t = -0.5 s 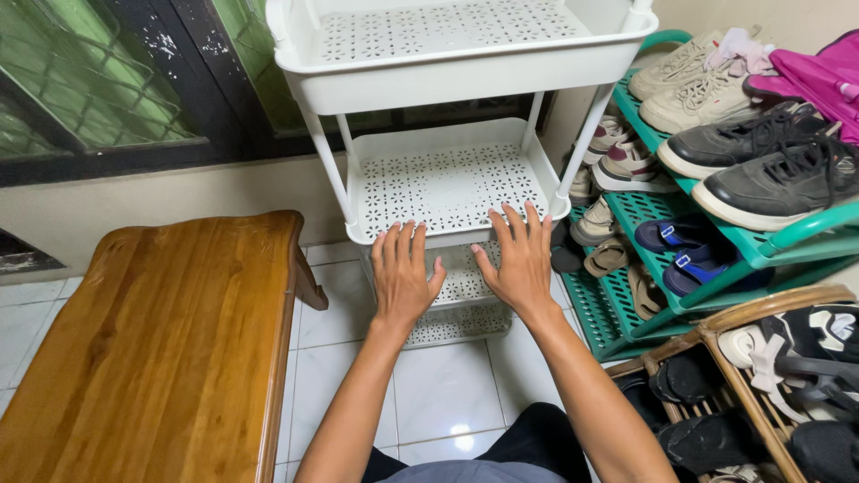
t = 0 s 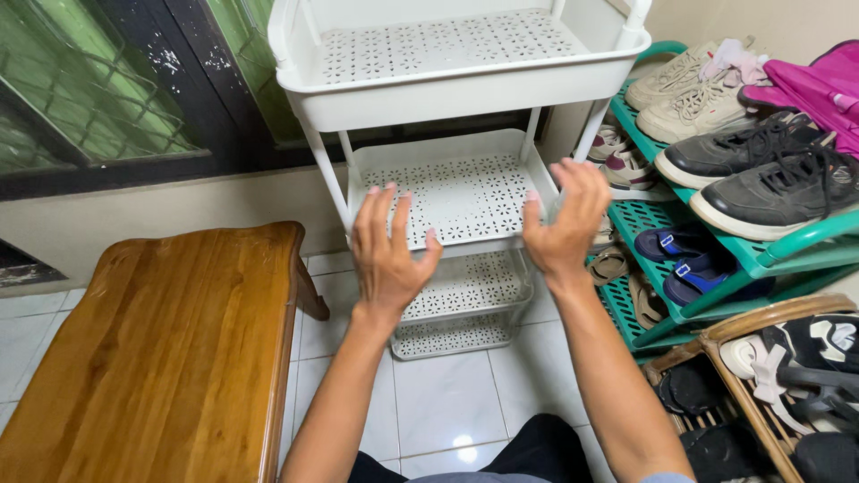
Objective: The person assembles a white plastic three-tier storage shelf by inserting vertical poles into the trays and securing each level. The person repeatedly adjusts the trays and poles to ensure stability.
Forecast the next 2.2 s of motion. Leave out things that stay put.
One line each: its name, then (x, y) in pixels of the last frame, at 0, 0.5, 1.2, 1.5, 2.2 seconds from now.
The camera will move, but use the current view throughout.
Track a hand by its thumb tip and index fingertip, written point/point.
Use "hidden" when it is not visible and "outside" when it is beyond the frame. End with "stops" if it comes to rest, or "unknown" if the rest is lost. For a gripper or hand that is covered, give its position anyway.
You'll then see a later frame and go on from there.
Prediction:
left hand: (426, 230)/(401, 191) (391, 126)/(340, 77) (417, 122)/(397, 62) unknown
right hand: (533, 193)/(559, 162) (552, 100)/(591, 46) (506, 114)/(546, 42) (539, 102)/(578, 40) outside

